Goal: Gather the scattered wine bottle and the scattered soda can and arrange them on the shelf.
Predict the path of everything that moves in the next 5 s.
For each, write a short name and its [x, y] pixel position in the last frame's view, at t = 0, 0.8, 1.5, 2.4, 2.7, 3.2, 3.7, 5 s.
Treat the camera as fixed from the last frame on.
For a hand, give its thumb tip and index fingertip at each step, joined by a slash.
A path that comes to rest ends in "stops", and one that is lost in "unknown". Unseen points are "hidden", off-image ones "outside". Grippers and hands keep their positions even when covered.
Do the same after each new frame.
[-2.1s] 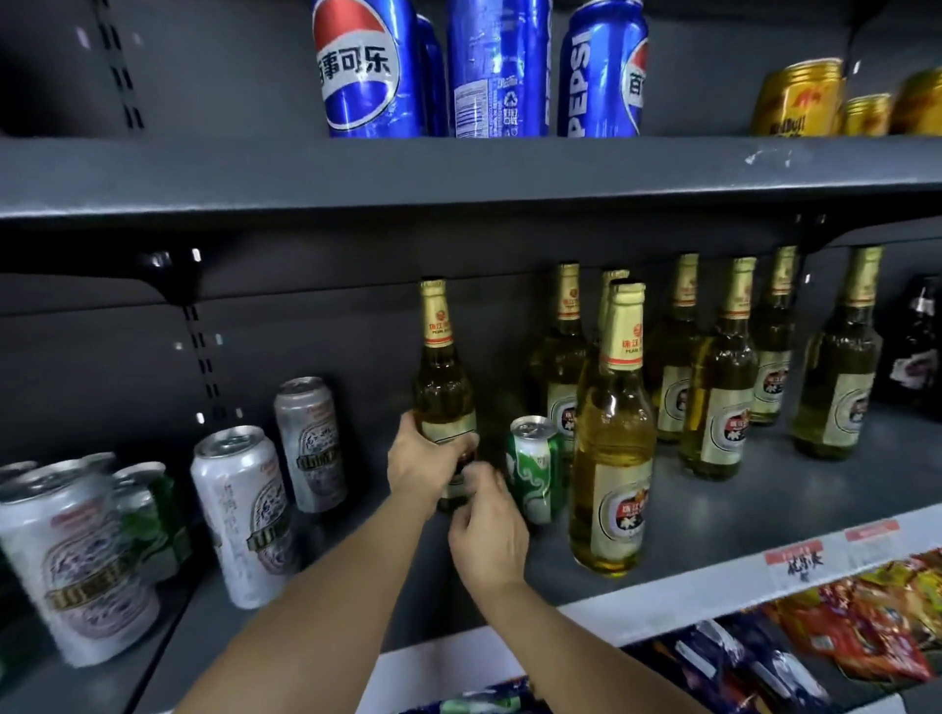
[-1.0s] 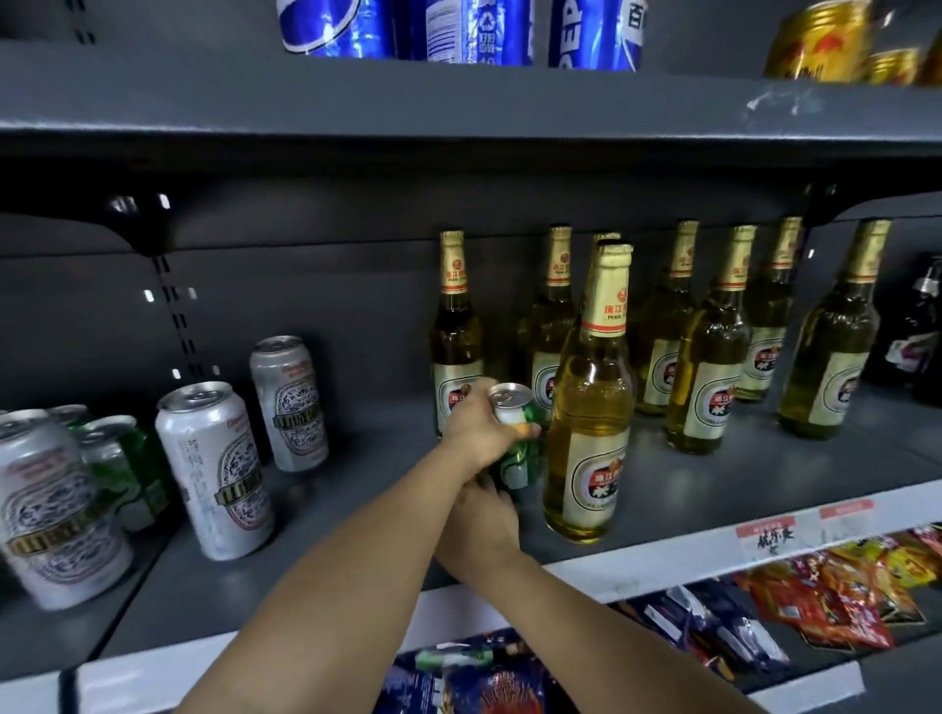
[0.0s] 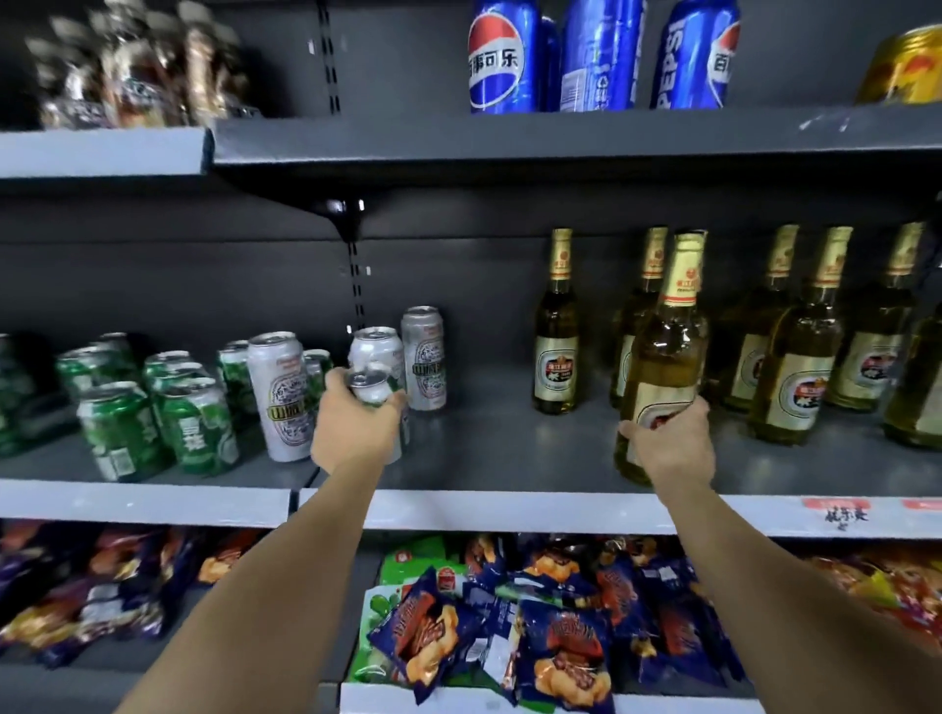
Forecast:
short green can: [375, 412] [340, 424] stops
gold-necked glass beer bottle: [665, 371] [574, 351] stops
left hand: [400, 391]/[354, 380] [362, 405]/[314, 387] [335, 409]/[291, 402] outside outside outside outside outside
right hand: [620, 424]/[687, 400] [541, 398]/[596, 382] [533, 455]/[556, 430] outside outside outside outside outside

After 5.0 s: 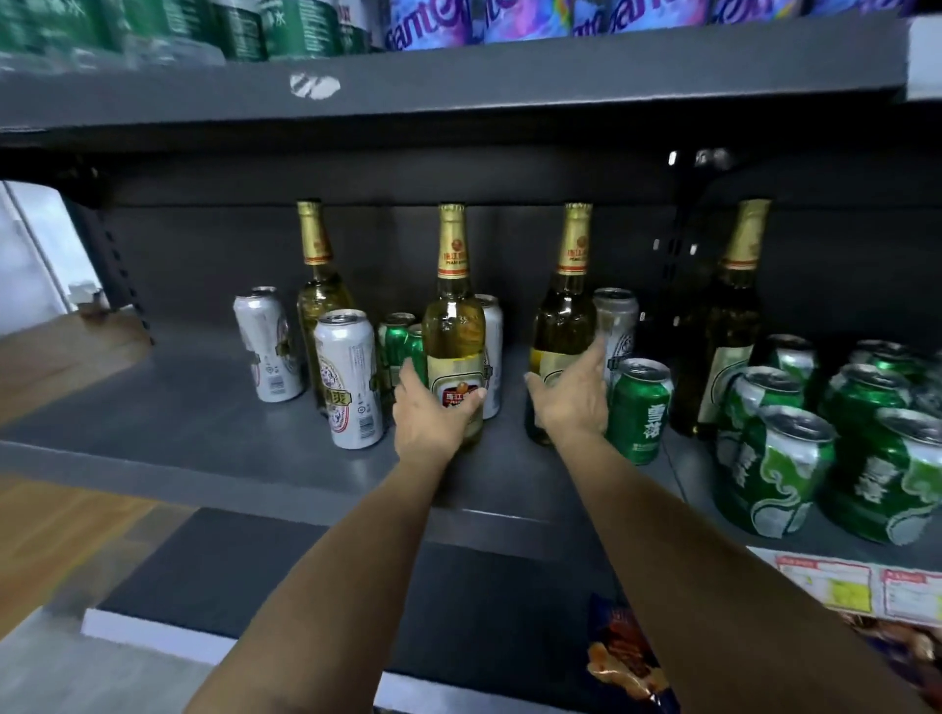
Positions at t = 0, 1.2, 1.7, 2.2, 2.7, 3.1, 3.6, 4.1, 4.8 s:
gold-necked glass beer bottle: [453, 339] [784, 556] hidden hidden hidden hidden outside outside outside
gold-necked glass beer bottle: [564, 331] outside hidden hidden hidden hidden hidden outside outside
left hand: [484, 389]/[410, 358] [874, 658]/[699, 578] unknown
right hand: [528, 374]/[606, 333] [899, 656]/outside unknown

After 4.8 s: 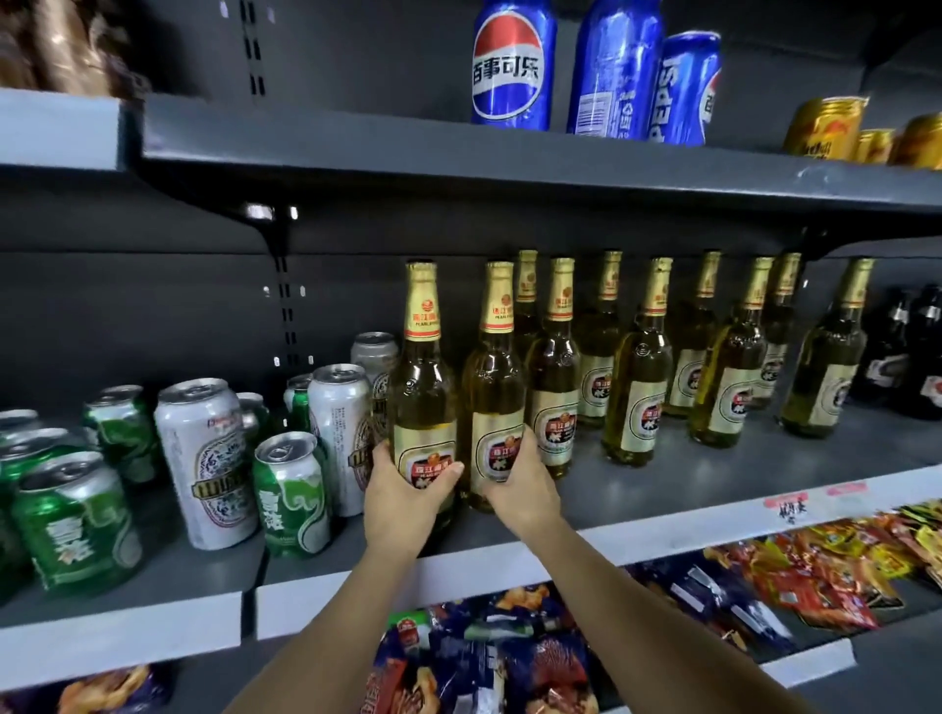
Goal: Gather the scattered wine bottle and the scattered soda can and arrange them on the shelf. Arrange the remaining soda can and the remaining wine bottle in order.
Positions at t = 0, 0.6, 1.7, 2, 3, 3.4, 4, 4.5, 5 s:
gold-necked glass beer bottle: [422, 409] [417, 411] [435, 397] [446, 391] [454, 375] [455, 389] [455, 389] hidden hidden
gold-necked glass beer bottle: [493, 395] [457, 367] [430, 337] [430, 337] [430, 337] [430, 337] [430, 337] hidden hidden
left hand: [458, 465]/[410, 444] [457, 465]/[409, 444] [477, 465]/[428, 429] [487, 449]/[439, 420] [476, 397]/[442, 362] [438, 460]/[422, 449] outside unknown
right hand: [472, 481]/[510, 427] [453, 431]/[474, 402] [466, 466]/[456, 447] [441, 484]/[459, 441] [451, 473]/[468, 439] [463, 480]/[477, 448] [217, 688]/[227, 633] unknown

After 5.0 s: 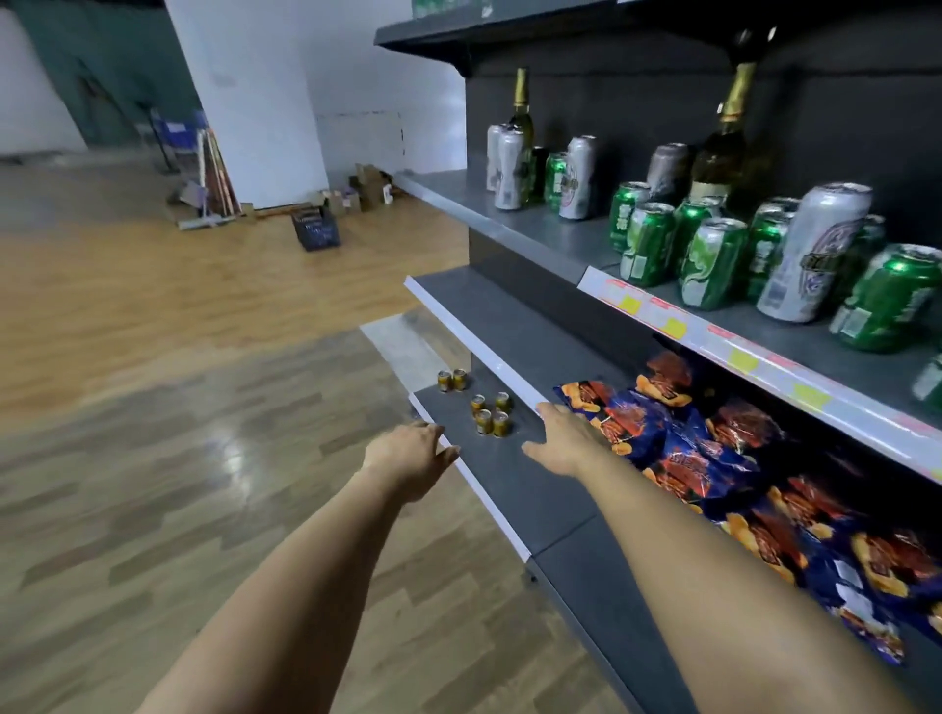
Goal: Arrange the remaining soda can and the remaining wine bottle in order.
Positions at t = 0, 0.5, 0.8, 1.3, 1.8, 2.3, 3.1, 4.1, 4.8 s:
tall white beer can: [511, 171] [511, 171] [511, 171] [511, 171] [511, 173] [538, 175] stops
gold-necked glass beer bottle: [523, 133] [523, 133] [523, 133] [523, 133] [523, 133] [520, 138] [507, 141] [541, 465] hidden
left hand: [456, 439]/[439, 427] [432, 330]/[425, 326] [443, 278]/[441, 274] [480, 224]/[479, 212] [509, 192]/[506, 176] [507, 159]/[501, 148] [493, 159]/[487, 155] [481, 501]/[531, 474] unknown
right hand: [522, 439]/[537, 405] [499, 321]/[512, 300] [518, 258]/[535, 240] [525, 205]/[546, 190] [501, 163]/[543, 150] [526, 170]/[550, 162] [505, 132]/[525, 121] [512, 385]/[558, 432] unknown

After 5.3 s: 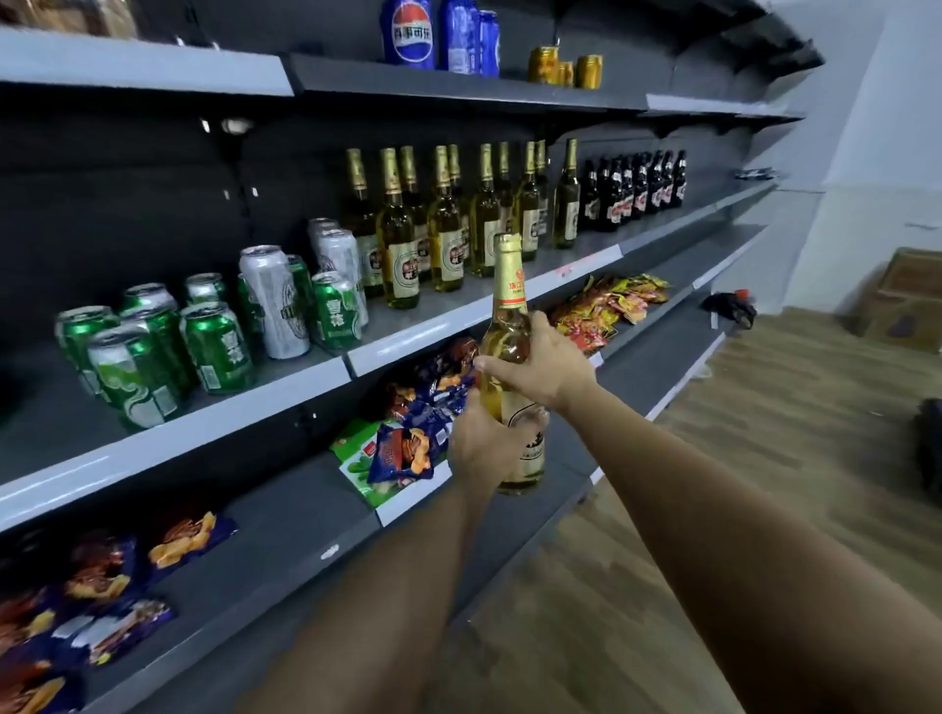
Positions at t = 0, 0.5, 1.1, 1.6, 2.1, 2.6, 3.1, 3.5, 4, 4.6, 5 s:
short green can: [336, 309] [336, 309] [336, 309] [336, 309] [337, 304] [331, 302] [154, 319] outside outside outside outside
gold-necked glass beer bottle: [512, 371] [453, 251] [449, 232] [447, 244] stops
tall white beer can: [341, 265] [341, 265] [341, 265] [341, 265] [350, 271] [366, 278] [255, 293] outside outside outside outside
left hand: [547, 415]/[492, 394] [473, 285]/[429, 265] [463, 253]/[428, 238] [451, 263]/[428, 260] [350, 282]/[299, 271] [355, 291]/[309, 276] [198, 296]/[97, 297] outside outside outside unknown
right hand: [471, 361]/[520, 339] [431, 251]/[465, 227] [433, 226]/[458, 202] [440, 220]/[468, 199] [335, 259]/[360, 235] [341, 262]/[373, 253] [209, 259]/[255, 258] outside/[4, 316] outside outside outside

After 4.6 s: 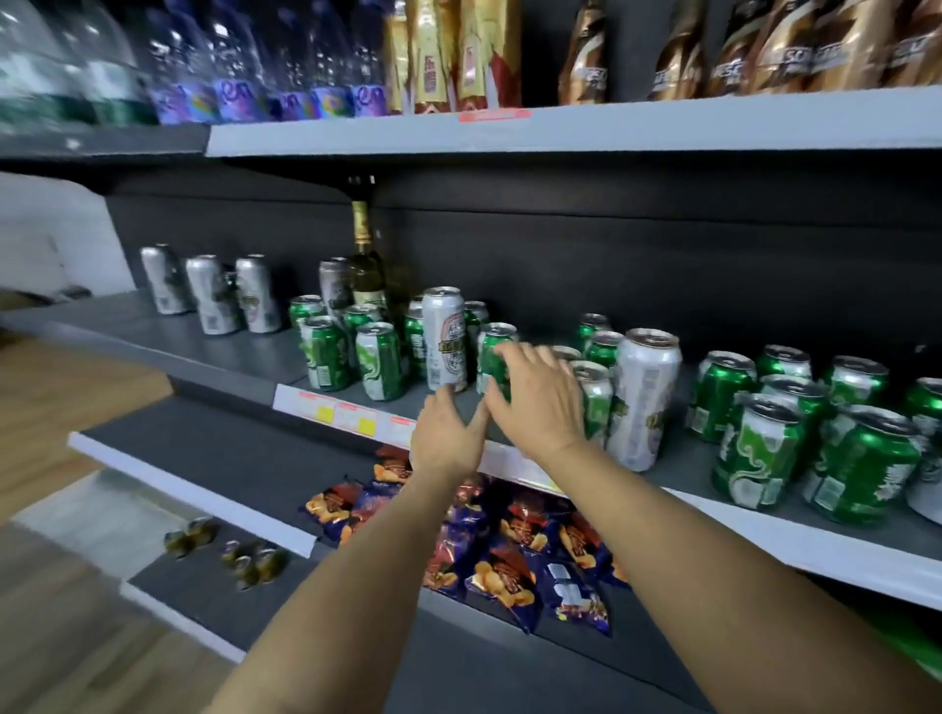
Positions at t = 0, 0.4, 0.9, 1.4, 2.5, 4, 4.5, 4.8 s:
gold-necked glass beer bottle: [367, 274] [367, 274] [367, 274] [366, 270] [355, 243] [385, 522] outside outside
left hand: [486, 394]/[453, 386] [273, 384]/[253, 382] [296, 307]/[289, 310] [355, 288]/[345, 277] [348, 265]/[345, 245] [363, 567]/[389, 506] unknown
right hand: [490, 376]/[497, 354] [311, 348]/[328, 325] [343, 298]/[366, 287] [347, 264]/[387, 268] [324, 251]/[357, 243] [310, 497]/[392, 506] outside outside

